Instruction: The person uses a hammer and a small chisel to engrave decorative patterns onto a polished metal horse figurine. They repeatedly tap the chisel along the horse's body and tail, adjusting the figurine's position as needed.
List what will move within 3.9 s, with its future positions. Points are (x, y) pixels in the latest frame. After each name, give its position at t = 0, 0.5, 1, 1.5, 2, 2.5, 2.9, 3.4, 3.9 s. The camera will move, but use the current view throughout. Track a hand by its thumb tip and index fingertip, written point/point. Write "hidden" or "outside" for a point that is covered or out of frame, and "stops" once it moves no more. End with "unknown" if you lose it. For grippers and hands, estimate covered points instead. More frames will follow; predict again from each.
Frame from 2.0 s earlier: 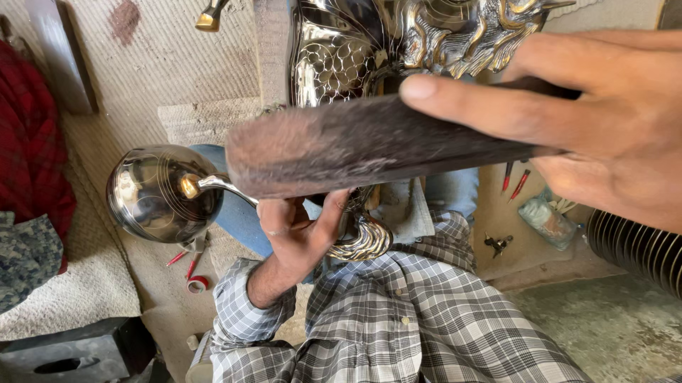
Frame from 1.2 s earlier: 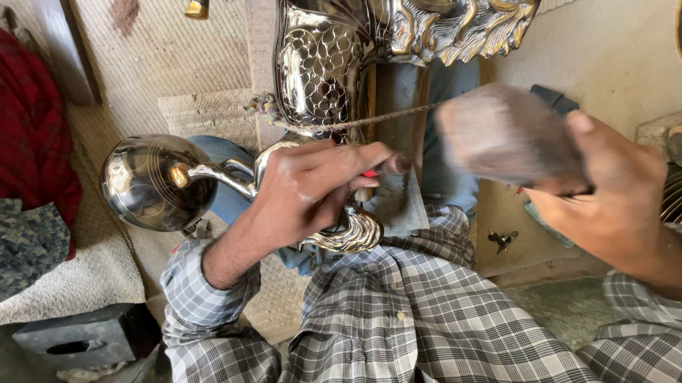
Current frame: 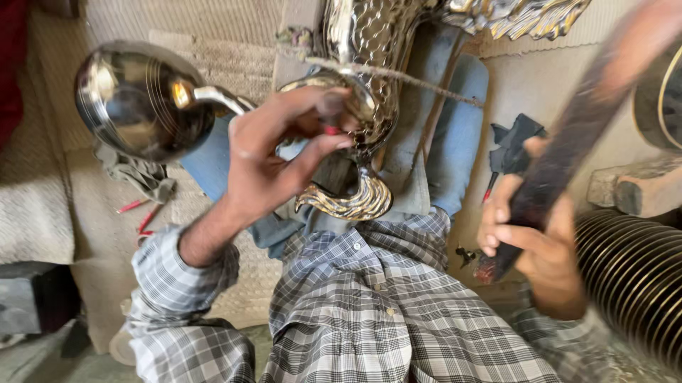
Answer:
dark wooden mallet stick: (570, 144) (586, 209) (607, 270) (628, 248) (540, 219) (654, 279) (627, 283) (612, 215) outside
small chisel with red band: (331, 122) (443, 166) (460, 171) (462, 170) (455, 179) (459, 184) (443, 190) (445, 193) (429, 169)
left hand: (344, 138)/(339, 95) (415, 140)/(465, 154) (441, 168)/(492, 176) (436, 161)/(495, 165) (442, 179)/(469, 177) (427, 173)/(479, 190) (424, 193)/(473, 201) (409, 177)/(471, 185) (389, 148)/(433, 155)
right hand: (504, 232)/(537, 143) (482, 207)/(543, 186) (517, 201)/(589, 216) (531, 186)/(588, 194) (533, 188)/(577, 207) (548, 195)/(636, 218) (556, 198)/(623, 219) (542, 181)/(578, 186) (588, 174)/(643, 147)

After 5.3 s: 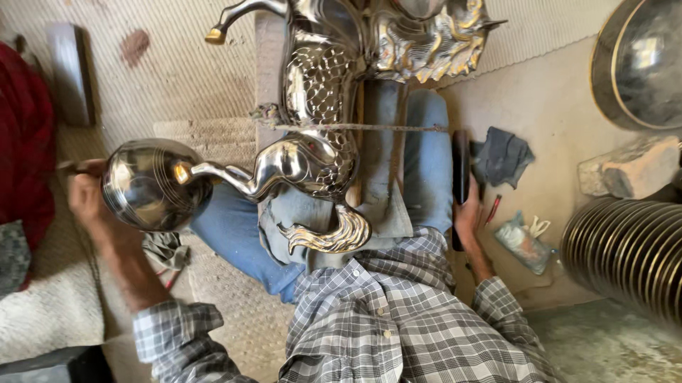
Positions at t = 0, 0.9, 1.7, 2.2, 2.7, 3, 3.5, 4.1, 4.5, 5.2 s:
dark wooden mallet stick: (460, 186) hidden hidden (438, 171) stops
small chisel with red band: (77, 168) hidden hidden (319, 237) (315, 231) (329, 231) (301, 213) (278, 170) (271, 189) (159, 247)
polished metal horse figurine: (320, 96) (300, 91) (304, 98) (328, 87) (323, 88) (308, 94) (311, 91) (311, 95) (313, 92) (321, 91)
knotted rope: (357, 128) (340, 129) (312, 190) (312, 190) (312, 190) (312, 190) (312, 190) (319, 178) (318, 194) (330, 207)
light wooden wedge block: (357, 144) (357, 144) (357, 144) (357, 144) (347, 111) (430, 171) (471, 164) stops
left hand: (87, 182)/(103, 181) (135, 213)/(117, 191) (302, 231)/(290, 221) (324, 238)/(338, 214) (331, 229)/(342, 204) (338, 232)/(331, 225) (319, 214)/(320, 203) (285, 164)/(257, 130) (274, 166)/(262, 140) (192, 221)/(194, 212)
right hand: (451, 189)/(473, 167) (395, 162)/(396, 163) (393, 170)/(401, 164) (361, 220)/(358, 210) (345, 216)/(342, 212) (448, 223)/(442, 210) (388, 168)/(410, 122) (339, 145)/(311, 50) (320, 138)/(303, 54) (416, 203)/(415, 198)

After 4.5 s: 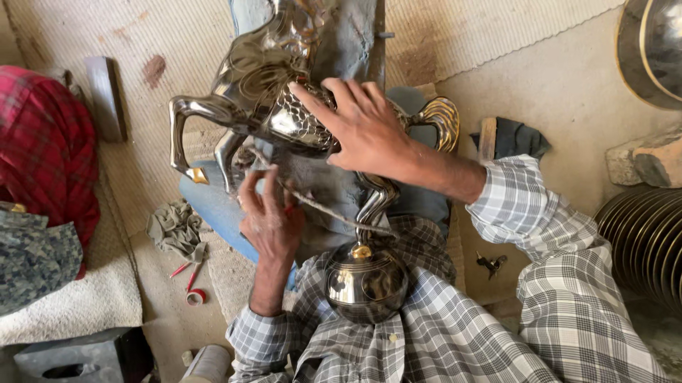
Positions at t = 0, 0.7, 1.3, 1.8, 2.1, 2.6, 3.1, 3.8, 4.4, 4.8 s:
dark wooden mallet stick: (457, 163) (457, 163) (457, 163) (457, 163) (457, 163) (457, 163) (448, 178) (529, 209) (580, 257) (488, 173)
small chisel with red band: (288, 211) (200, 272) hidden hidden hidden hidden (351, 154) (418, 147) (425, 163) (411, 156)
polished metal horse figurine: (309, 119) (317, 108) stops
knotted rope: (330, 213) (346, 219) (343, 176) (336, 171) (347, 176) (384, 187) (379, 184) stops
left hand: (288, 187)/(272, 167) (225, 244)/(225, 236) (229, 195)/(221, 186) (239, 136)/(222, 119) (234, 142)/(215, 124) (192, 184)/(186, 187) (354, 168)/(351, 151) (399, 154)/(439, 131) (407, 168)/(454, 155) (374, 151)/(425, 138)
right hand: (327, 154)/(293, 84) (436, 200)/(434, 195) (446, 79)/(440, 67) (434, 127)/(434, 123) (435, 196)/(433, 200) (445, 180)/(447, 169) (438, 193)/(457, 168) (465, 246)/(493, 223) (499, 246)/(587, 242) (505, 201)/(541, 178)

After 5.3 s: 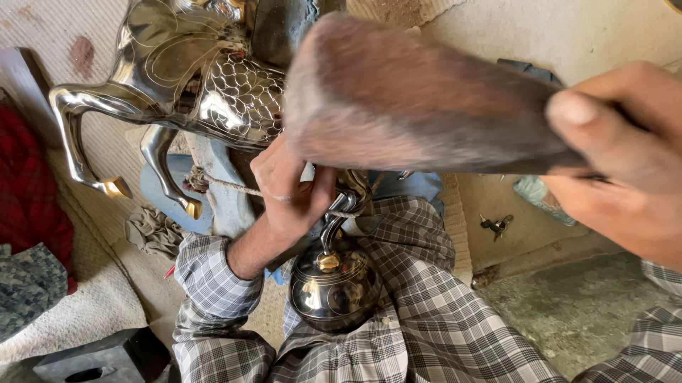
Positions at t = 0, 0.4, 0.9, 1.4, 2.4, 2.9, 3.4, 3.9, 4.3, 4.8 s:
dark wooden mallet stick: (437, 106) (438, 91) (516, 122) (611, 205) (495, 97) (410, 153) (376, 122) (566, 96) (563, 88) (451, 120)
small chisel with red band: (353, 140) (322, 138) (395, 141) (403, 154) (361, 137) (348, 134) (334, 131) (319, 128) (326, 131) (351, 135)
left hand: (331, 150)/(332, 131) (338, 142)/(319, 123) (347, 134)/(403, 121) (365, 146)/(431, 144) (334, 135)/(361, 118) (293, 205)/(294, 146) (305, 160)/(264, 142) (339, 135)/(305, 107) (339, 136)/(316, 119) (337, 145)/(338, 129)
right hand: (546, 154)/(521, 121) (551, 137)/(497, 100) (540, 155)/(559, 121) (508, 193)/(586, 179) (513, 147)/(543, 107) (526, 160)/(449, 138) (515, 164)/(467, 102) (534, 174)/(575, 48) (546, 149)/(517, 106) (538, 138)/(529, 84)

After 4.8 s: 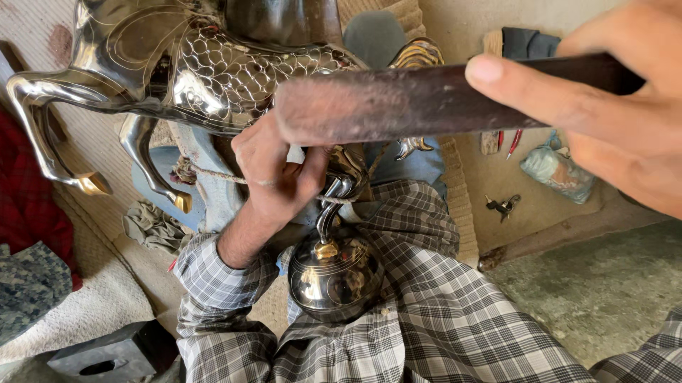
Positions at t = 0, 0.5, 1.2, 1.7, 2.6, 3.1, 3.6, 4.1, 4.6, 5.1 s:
dark wooden mallet stick: (448, 101) (517, 82) (504, 171) (510, 218) (516, 135) (492, 166) (543, 85) outside (416, 2) outside
small chisel with red band: (339, 122) (365, 124) (414, 161) (401, 178) (412, 116) (411, 143) (391, 89) (319, 80) (308, 88) (297, 119)
left hand: (325, 133)/(324, 116) (344, 126)/(362, 104) (364, 147)/(432, 144) (380, 168)/(439, 176) (392, 126)/(448, 111) (385, 151)/(442, 140) (372, 105)/(415, 57) (330, 92)/(320, 37) (323, 103)/(293, 52) (320, 120)/(284, 97)
right hand: (543, 116)/(532, 56) (551, 134)/(577, 73) (487, 149)/(521, 147) (466, 183)/(506, 184) (447, 176)/(494, 144) (488, 173)/(517, 161) (508, 134)/(548, 86) (535, 55)/outside (534, 45)/outside (514, 32)/outside

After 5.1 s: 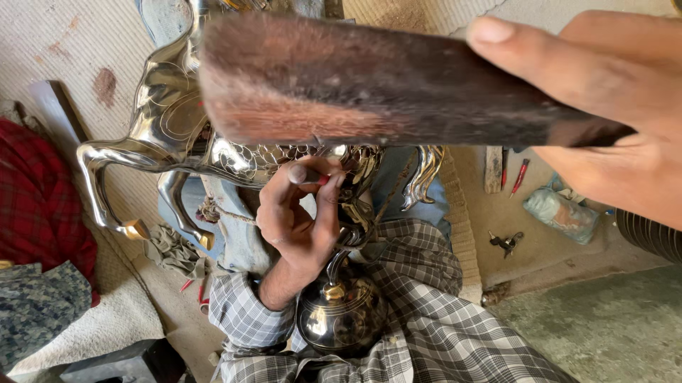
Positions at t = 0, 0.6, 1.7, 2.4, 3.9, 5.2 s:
dark wooden mallet stick: (405, 87) (392, 100) (475, 111) (480, 162) (457, 158) (480, 222)
small chisel with red band: (313, 178) (304, 164) (354, 150) (406, 164) hidden (417, 207)
left hand: (333, 176)/(303, 161) (330, 168)/(289, 156) (356, 161)/(354, 128) (365, 170)/(422, 150) (349, 173)/(344, 156) (393, 199)/(447, 200)
right hand: (501, 128)/(448, 58) (537, 116)/(466, 87) (548, 151)/(531, 90) (487, 193)/(515, 163) (539, 182)/(526, 143) (467, 219)/(510, 217)

